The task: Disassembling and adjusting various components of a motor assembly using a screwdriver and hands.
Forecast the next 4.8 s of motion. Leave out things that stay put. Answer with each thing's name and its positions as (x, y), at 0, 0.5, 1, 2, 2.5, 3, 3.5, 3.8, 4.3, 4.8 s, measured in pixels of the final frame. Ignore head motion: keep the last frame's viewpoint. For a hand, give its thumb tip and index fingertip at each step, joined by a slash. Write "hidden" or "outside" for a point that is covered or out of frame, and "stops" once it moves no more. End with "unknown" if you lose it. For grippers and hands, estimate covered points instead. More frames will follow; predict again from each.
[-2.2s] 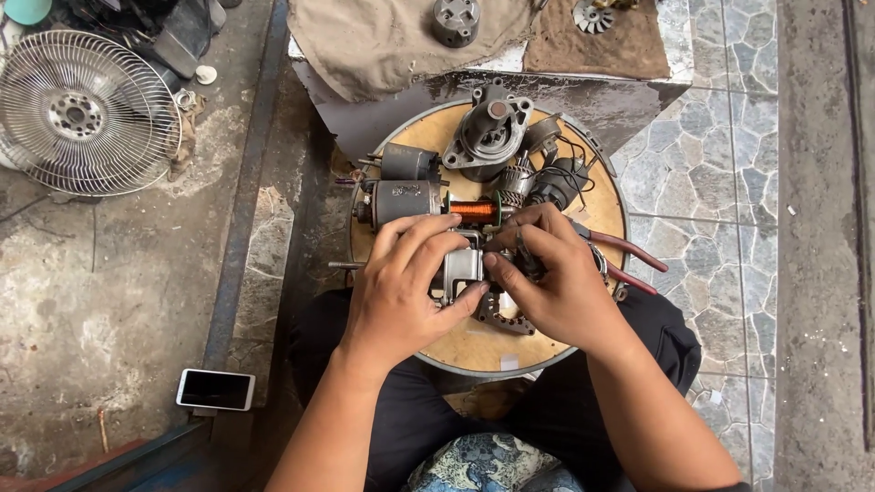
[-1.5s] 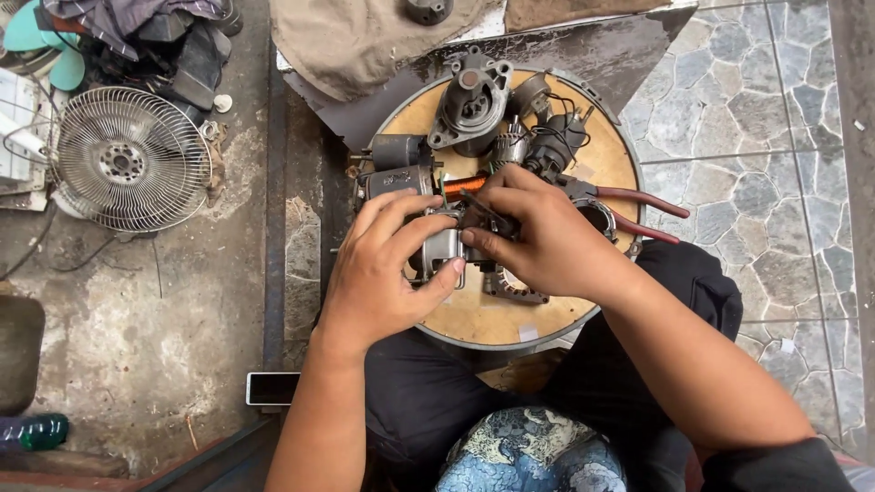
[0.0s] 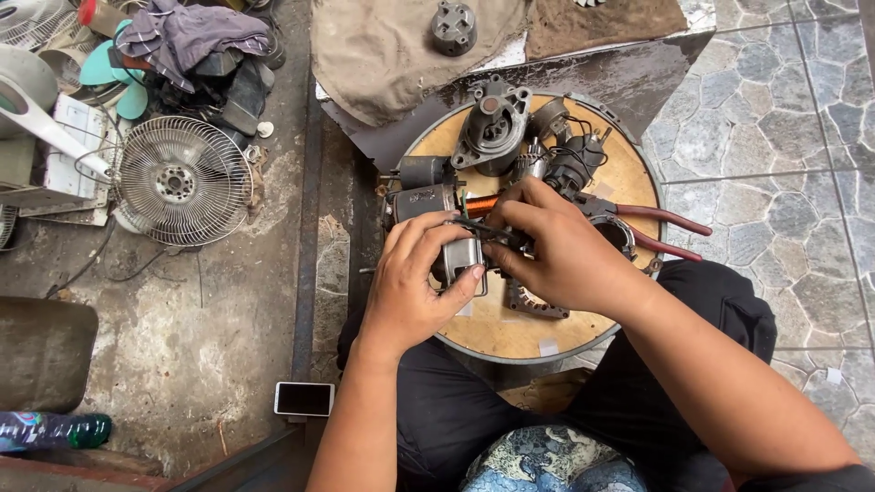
silver metal fan motor housing with gearbox and shaft: (462, 257) (461, 262) (466, 261) (459, 263) (457, 264) (456, 261) (454, 262) (439, 250) (431, 238) (441, 241)
screwdriver with brown handle: (509, 236) (510, 236) (502, 241) (502, 235) (498, 231) (496, 235) (508, 219) (588, 234) (512, 303) (504, 316)
left hand: (481, 270)/(469, 237) (484, 276)/(467, 237) (482, 274)/(470, 237) (472, 278)/(457, 241) (475, 278)/(460, 241) (472, 278)/(457, 243) (472, 278)/(457, 240) (446, 266)/(432, 230) (436, 252)/(425, 219) (447, 257)/(437, 223)
right hand: (497, 255)/(495, 237) (497, 255)/(500, 241) (498, 260)/(496, 242) (495, 253)/(499, 240) (490, 258)/(492, 236) (489, 253)/(490, 238) (495, 255)/(492, 233) (547, 255)/(545, 237) (513, 315)/(501, 287) (520, 319)/(509, 299)

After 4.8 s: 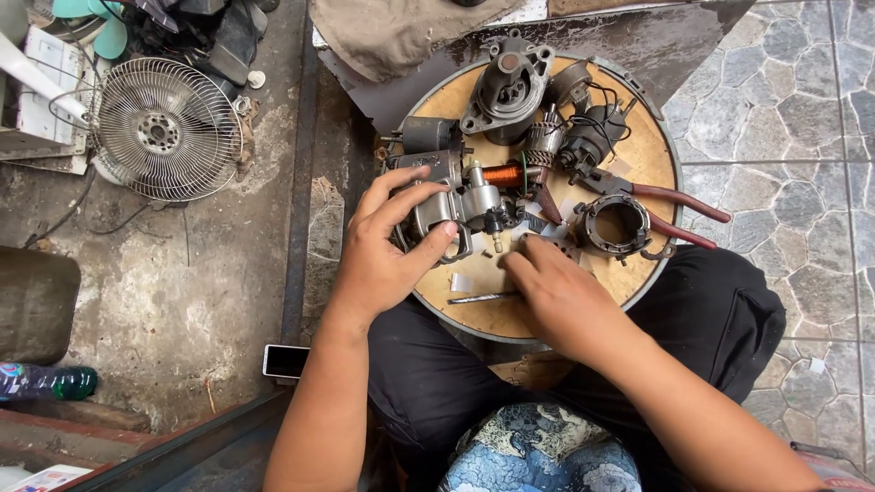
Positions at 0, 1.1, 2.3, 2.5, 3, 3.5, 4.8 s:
silver metal fan motor housing with gearbox and shaft: (450, 212) (466, 224) (466, 229) (466, 227) (463, 229) (464, 235) (469, 225)
screwdriver with brown handle: (509, 294) (582, 251) (573, 244) (573, 234) (569, 246) (574, 244) (578, 237)
left hand: (456, 230)/(447, 191) (472, 244)/(466, 204) (480, 248)/(472, 210) (482, 247)/(472, 211) (479, 248)/(472, 213) (481, 256)/(471, 214) (486, 246)/(472, 209)
right hand: (526, 298)/(516, 277) (599, 276)/(581, 241) (583, 260)/(598, 240) (587, 234)/(608, 215) (588, 263)/(590, 241) (605, 260)/(593, 232) (577, 259)/(605, 229)

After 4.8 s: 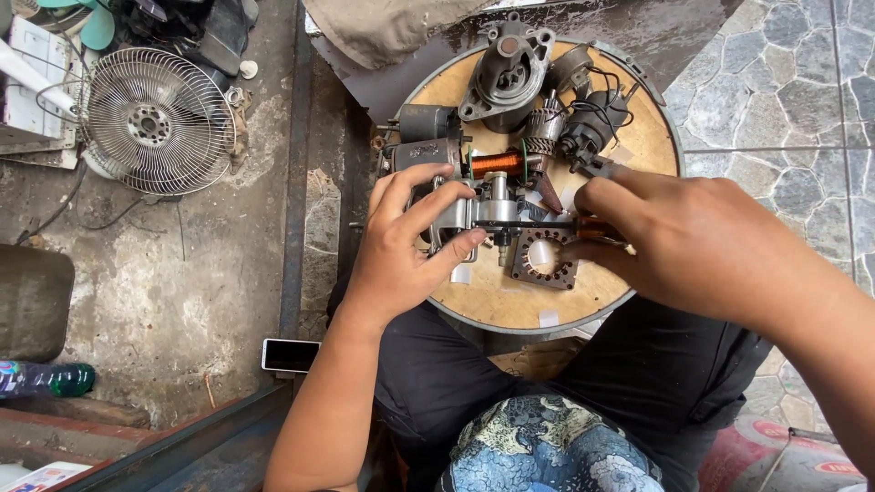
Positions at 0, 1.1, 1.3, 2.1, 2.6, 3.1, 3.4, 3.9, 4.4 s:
screwdriver with brown handle: (577, 227) (564, 227) (567, 226) (576, 219) (514, 236) (512, 238) (518, 233) (524, 241) (527, 238)
left hand: (484, 237)/(469, 199) (484, 240)/(470, 200) (485, 240)/(471, 200) (490, 240)/(473, 200) (504, 251)/(483, 183) (503, 255)/(486, 183) stops
right hand: (577, 249)/(605, 218) (607, 243)/(586, 217) (584, 223)/(619, 221) (630, 187)/(623, 175) (520, 243)/(502, 205) (514, 246)/(507, 211) (508, 247)/(501, 209) (518, 247)/(508, 222) (511, 236)/(507, 210)

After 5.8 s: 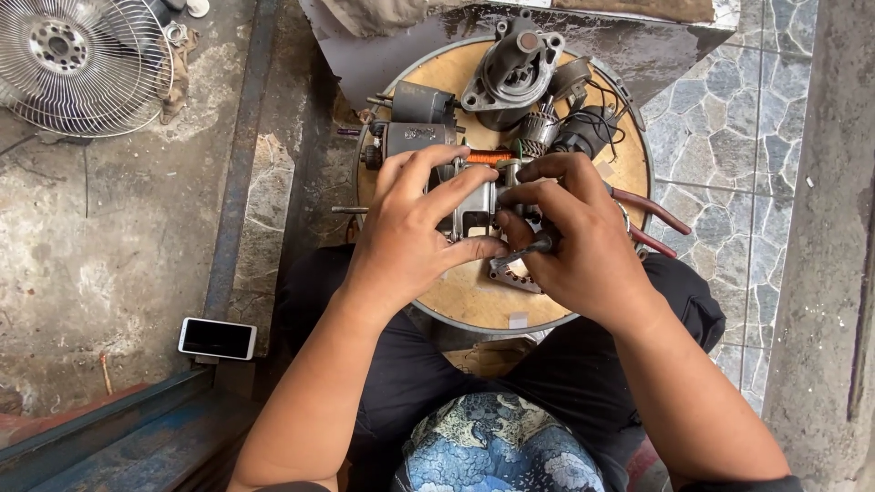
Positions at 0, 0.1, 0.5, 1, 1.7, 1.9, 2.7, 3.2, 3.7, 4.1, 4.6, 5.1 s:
silver metal fan motor housing with gearbox and shaft: (474, 204) (475, 204) (475, 205) (474, 202) (473, 202) (472, 202) (477, 206) (482, 205) (454, 200) (454, 211) (446, 205) (406, 197)
screwdriver with brown handle: (539, 245) (538, 247) (543, 242) (539, 241) (536, 245) (537, 243) (538, 245) (568, 249) (496, 299) (476, 284) (502, 299) (610, 320)
left hand: (498, 252)/(491, 173) (497, 252)/(493, 174) (499, 255)/(494, 179) (497, 250)/(491, 174) (497, 252)/(490, 175) (494, 253)/(490, 176) (500, 257)/(498, 181) (502, 256)/(490, 179) (474, 250)/(452, 174) (470, 264)/(454, 186) (461, 271)/(444, 176) (423, 231)/(394, 158)
right hand: (509, 221)/(510, 200) (510, 226)/(508, 206) (516, 234)/(513, 207) (508, 224)/(512, 205) (509, 228)/(506, 209) (504, 228)/(511, 203) (517, 242)/(513, 210) (537, 230)/(541, 207) (513, 276)/(504, 249) (489, 261)/(489, 247) (523, 279)/(516, 259) (574, 302)/(581, 268)

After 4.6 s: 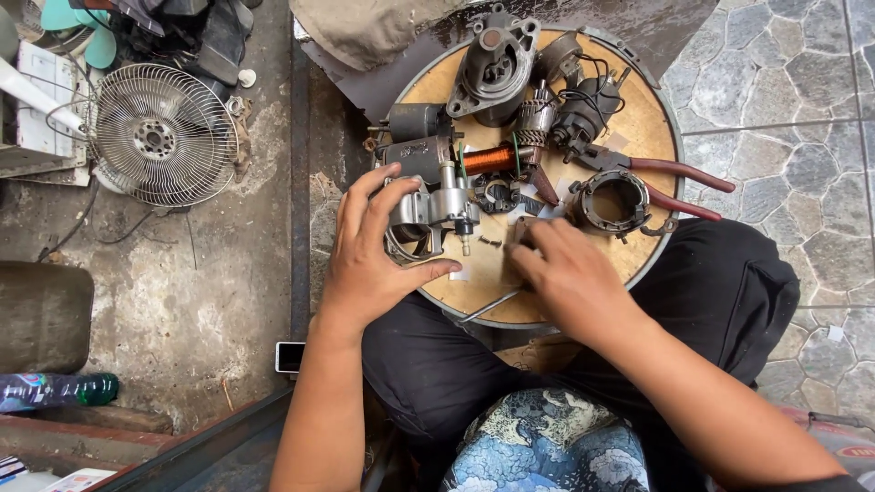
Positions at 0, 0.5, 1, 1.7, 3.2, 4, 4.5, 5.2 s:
silver metal fan motor housing with gearbox and shaft: (428, 213) (386, 213) (380, 226) (428, 206) (451, 211) (462, 229) (452, 228) (458, 237)
screwdriver with brown handle: (514, 292) (614, 300) (610, 274) (605, 272) (592, 264) (572, 274) (564, 273) (562, 269)
left hand: (458, 272)/(418, 188) (412, 241)/(363, 182) (384, 259)/(351, 180) (414, 229)/(419, 155) (461, 253)/(455, 173) (459, 228)/(459, 189) (446, 223)/(437, 187) (451, 273)/(462, 191)
right hand: (533, 269)/(521, 250) (574, 287)/(575, 251) (606, 307)/(610, 271) (633, 318)/(621, 253) (613, 295)/(606, 265) (595, 301)/(591, 275) (585, 299)/(579, 275) (581, 287)/(575, 270)

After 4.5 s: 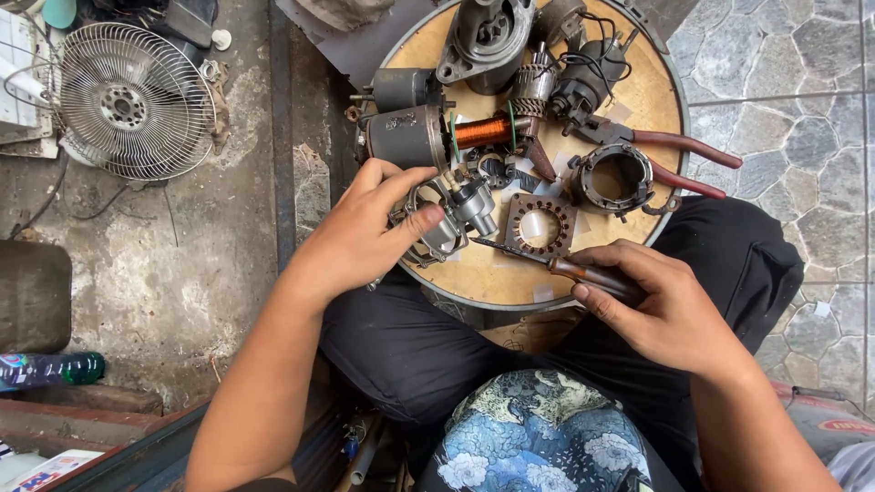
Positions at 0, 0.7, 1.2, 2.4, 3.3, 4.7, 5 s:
screwdriver with brown handle: (563, 267) (561, 263) (554, 249) (546, 230) (560, 251) (553, 241) (551, 233)
left hand: (436, 214)/(429, 173) (443, 265)/(454, 178) (435, 267)/(451, 180) (440, 268)/(445, 189) (433, 275)/(396, 201) (450, 226)/(398, 221) (447, 226)/(395, 223)
right hand: (585, 295)/(580, 269) (581, 283)/(575, 264) (579, 261)/(569, 241) (575, 240)/(573, 223) (563, 266)/(568, 248) (556, 249)/(563, 228) (563, 246)/(564, 221)

